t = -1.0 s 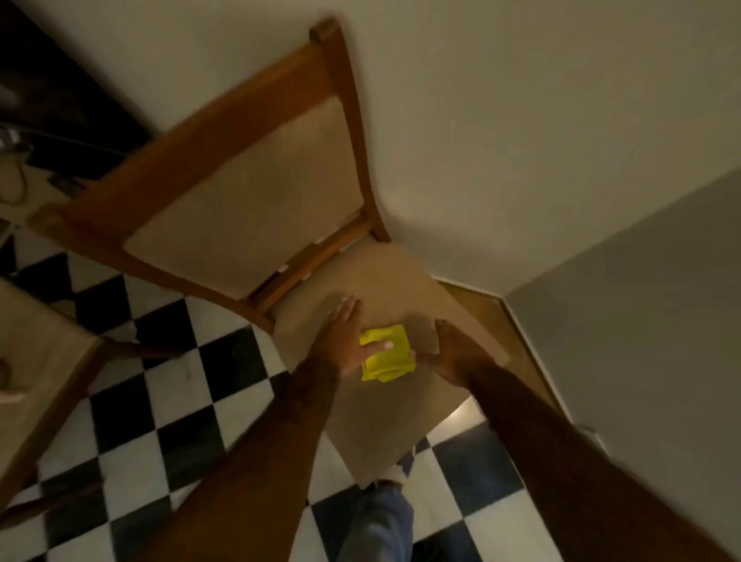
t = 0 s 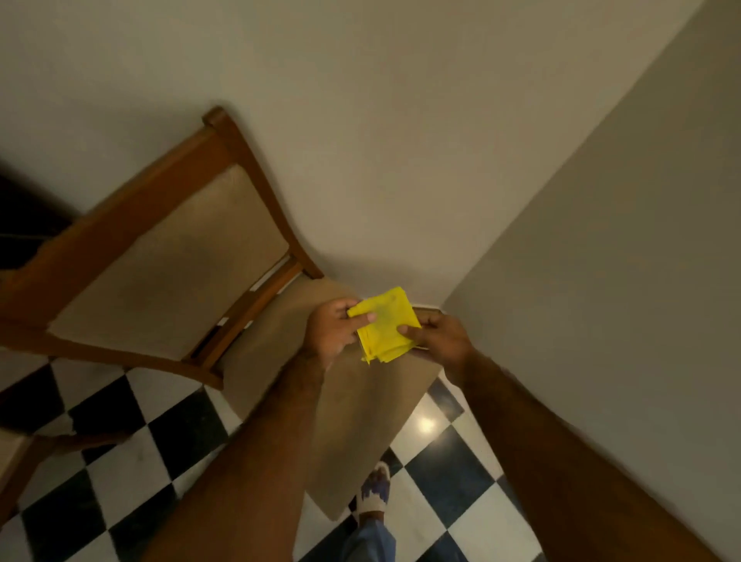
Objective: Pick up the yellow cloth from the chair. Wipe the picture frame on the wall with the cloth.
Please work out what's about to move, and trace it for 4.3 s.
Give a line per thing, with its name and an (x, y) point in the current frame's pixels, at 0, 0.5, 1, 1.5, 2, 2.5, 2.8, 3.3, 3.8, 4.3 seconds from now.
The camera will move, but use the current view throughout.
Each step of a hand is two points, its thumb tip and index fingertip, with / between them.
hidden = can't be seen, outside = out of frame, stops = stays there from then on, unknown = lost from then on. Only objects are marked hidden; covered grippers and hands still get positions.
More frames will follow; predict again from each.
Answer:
folded yellow cloth: (386, 324) (673, 260) hidden hidden hidden hidden hidden hidden hidden hidden
left hand: (373, 322)/(367, 313) (623, 229)/(611, 210) unknown
right hand: (399, 330)/(402, 325) (718, 287)/(688, 260) unknown

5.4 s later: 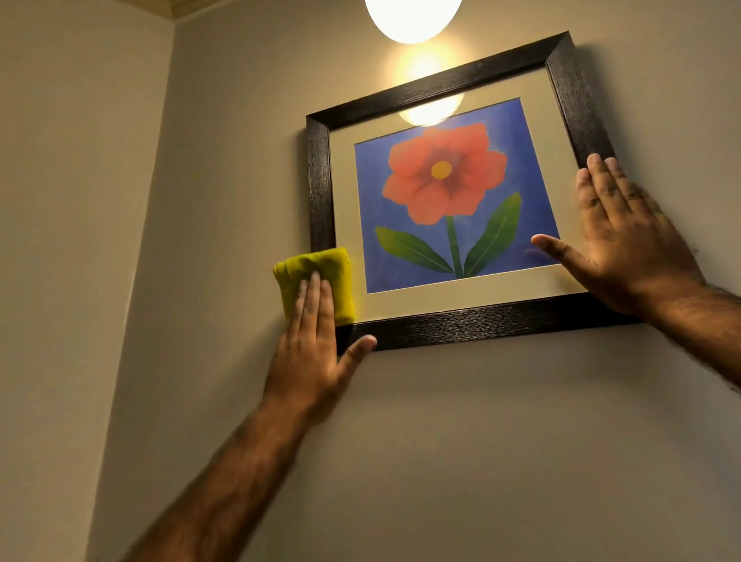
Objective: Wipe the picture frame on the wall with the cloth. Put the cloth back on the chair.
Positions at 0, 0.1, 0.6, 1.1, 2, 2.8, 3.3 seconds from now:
folded yellow cloth: (315, 286) (313, 305) (320, 309) (315, 311) (50, 475) hidden hidden
left hand: (367, 337)/(323, 279) (367, 352)/(325, 293) (316, 289)/(315, 247) (310, 297)/(295, 284) (11, 465)/(10, 454) unknown
right hand: (541, 235)/(592, 168) (541, 237)/(592, 170) (541, 239)/(592, 170) (541, 239)/(592, 171) (90, 454)/(106, 453) unknown

